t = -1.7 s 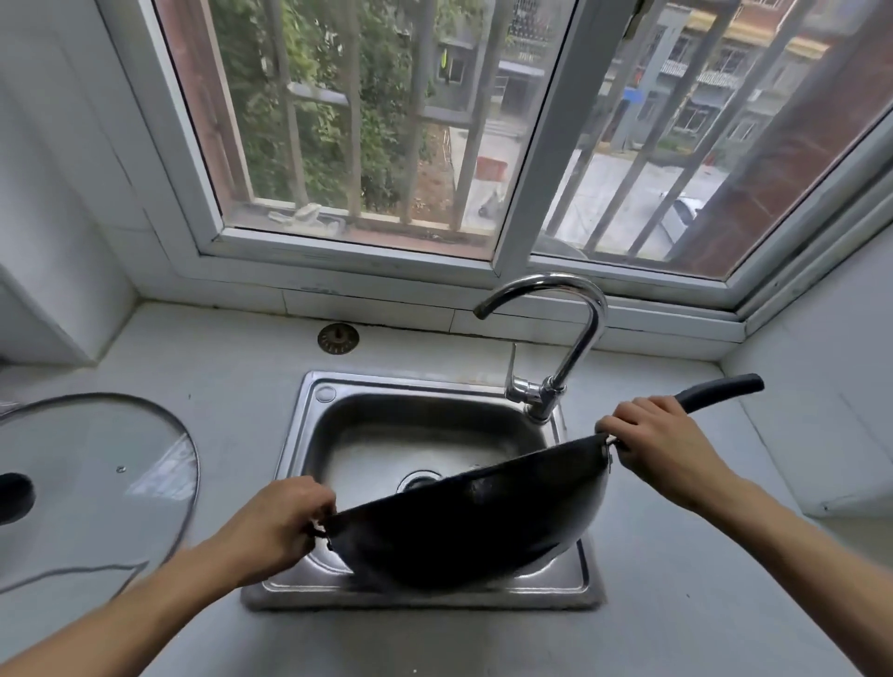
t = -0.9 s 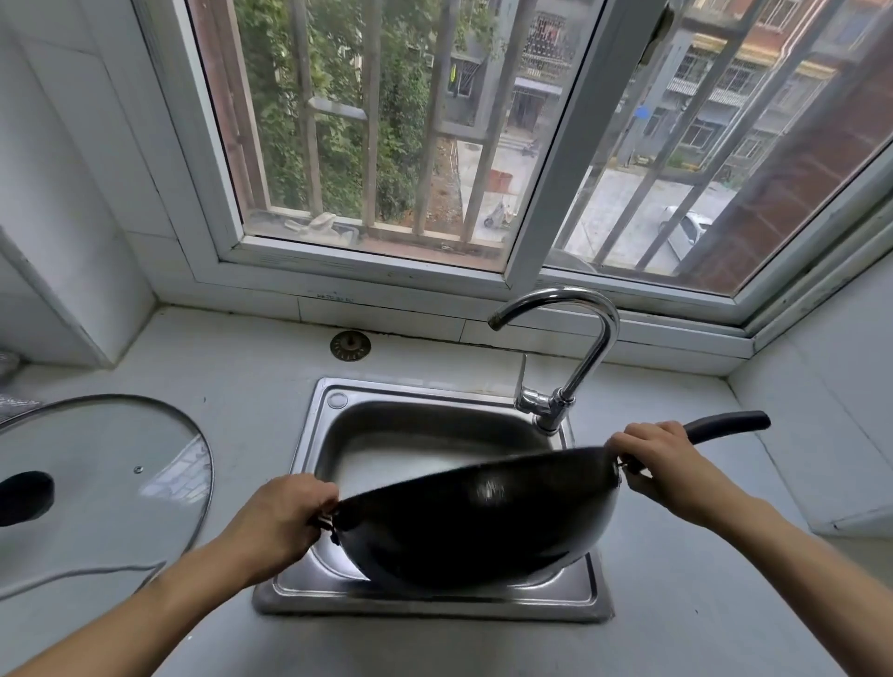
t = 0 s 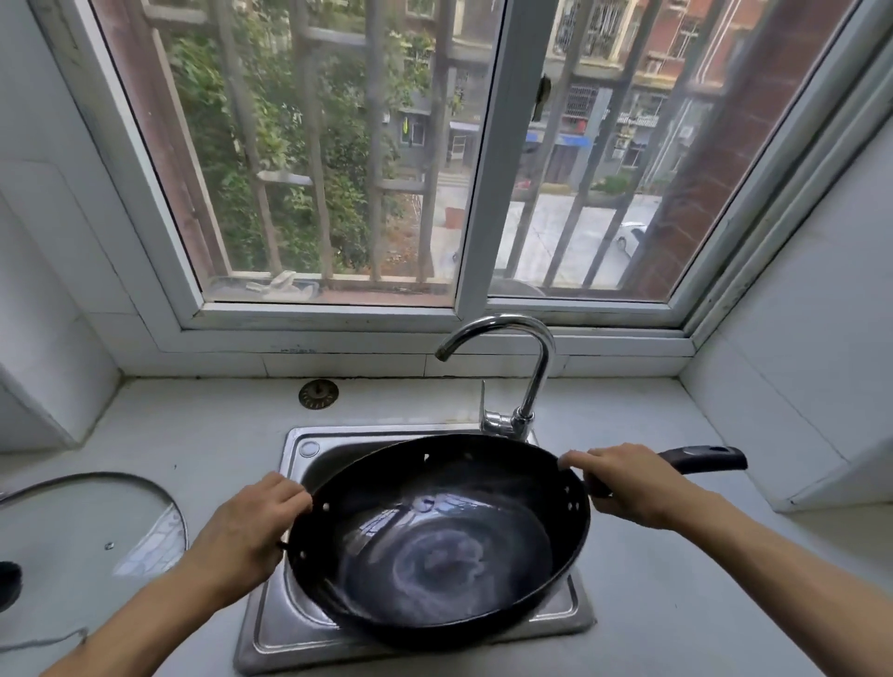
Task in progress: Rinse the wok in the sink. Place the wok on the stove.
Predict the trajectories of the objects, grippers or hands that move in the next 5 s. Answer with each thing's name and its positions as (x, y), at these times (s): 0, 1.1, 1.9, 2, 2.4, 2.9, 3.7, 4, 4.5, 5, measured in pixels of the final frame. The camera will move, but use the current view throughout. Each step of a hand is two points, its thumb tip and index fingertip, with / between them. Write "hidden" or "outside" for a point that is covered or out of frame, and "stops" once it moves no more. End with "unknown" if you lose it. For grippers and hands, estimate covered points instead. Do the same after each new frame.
black wok with long handle: (440, 540) (477, 592) outside outside hidden hidden hidden hidden hidden hidden
left hand: (252, 558)/(298, 526) (281, 610)/(348, 532) outside outside unknown
right hand: (595, 490)/(561, 468) (649, 557)/(619, 523) outside unknown

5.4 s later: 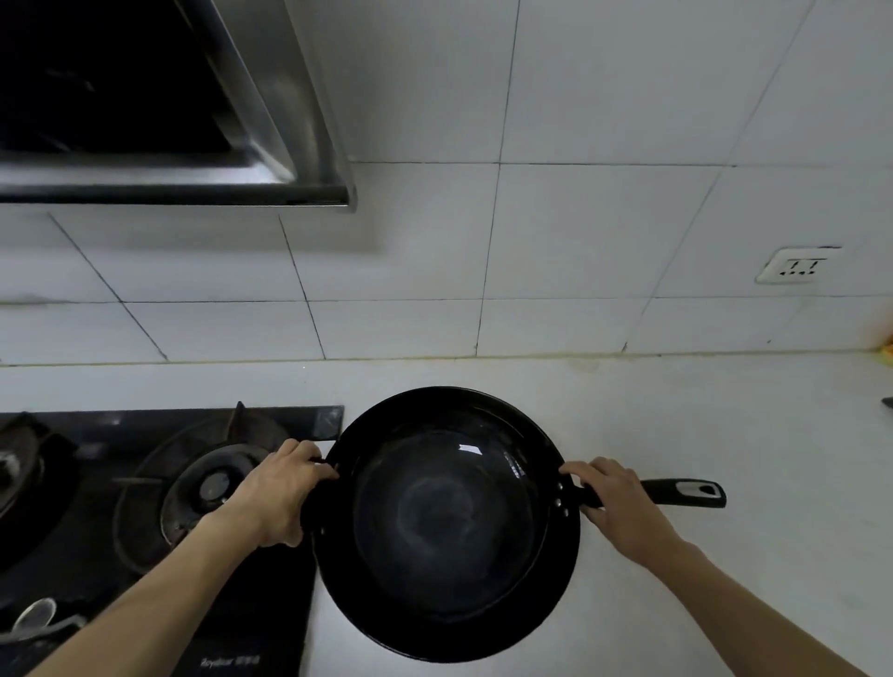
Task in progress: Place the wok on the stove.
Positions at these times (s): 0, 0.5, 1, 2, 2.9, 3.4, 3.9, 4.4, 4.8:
black wok with long handle: (446, 523) (437, 510) (437, 510) (439, 488) (458, 482) (425, 480) (413, 482) (399, 491) (405, 494)
left hand: (303, 536)/(344, 474) (301, 525)/(337, 465) (302, 525)/(338, 462) (450, 573)/(441, 540) (420, 575)/(409, 561) (375, 569)/(365, 555) (347, 578)/(338, 537) (334, 610)/(316, 596) (327, 583)/(318, 555)
right hand: (583, 515)/(561, 476) (567, 499)/(544, 462) (564, 502)/(542, 463) (545, 563)/(552, 521) (525, 585)/(549, 549) (479, 582)/(512, 551) (482, 577)/(504, 527) (482, 575)/(504, 523) (472, 595)/(501, 551)

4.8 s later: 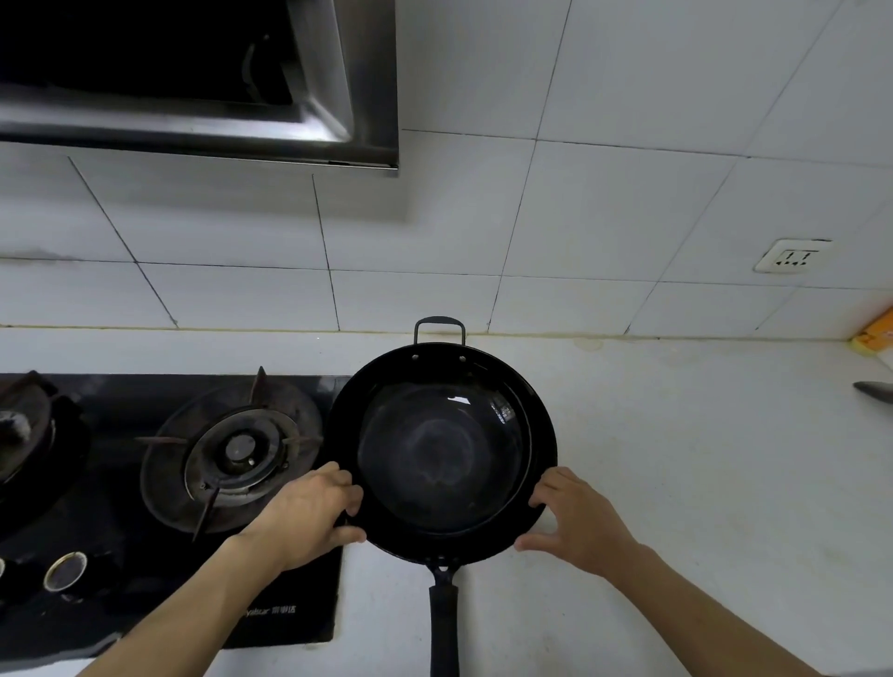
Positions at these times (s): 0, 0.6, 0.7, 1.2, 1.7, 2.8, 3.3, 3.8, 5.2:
black wok with long handle: (441, 454) (438, 454) (441, 458) (457, 494) (461, 503) (465, 510) (461, 497) (458, 482) (443, 474)
left hand: (369, 533)/(357, 509) (380, 532)/(364, 516) (381, 544)/(364, 522) (378, 596)/(361, 569) (472, 654)/(421, 639) (321, 672)/(310, 641) (304, 635)/(293, 600) (308, 615)/(298, 567) (378, 576)/(353, 550)
right hand: (511, 543)/(530, 508) (517, 531)/(534, 481) (519, 537)/(534, 487) (540, 589)/(544, 530) (534, 590)/(531, 555) (532, 606)/(539, 590) (515, 597)/(525, 582) (515, 580)/(521, 539) (501, 573)/(522, 548)

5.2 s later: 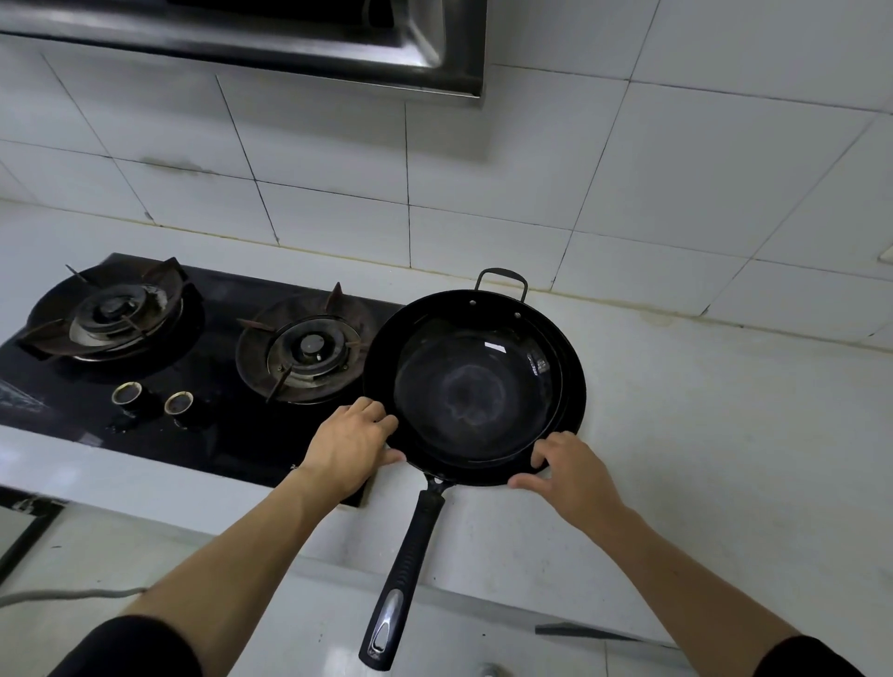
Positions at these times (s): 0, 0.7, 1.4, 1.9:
left hand: (403, 459)/(387, 435) (433, 450)/(416, 430) (436, 452)/(422, 424) (411, 453)/(414, 426)
right hand: (509, 477)/(536, 471) (521, 465)/(549, 452) (528, 467)/(541, 440) (525, 480)/(535, 458)

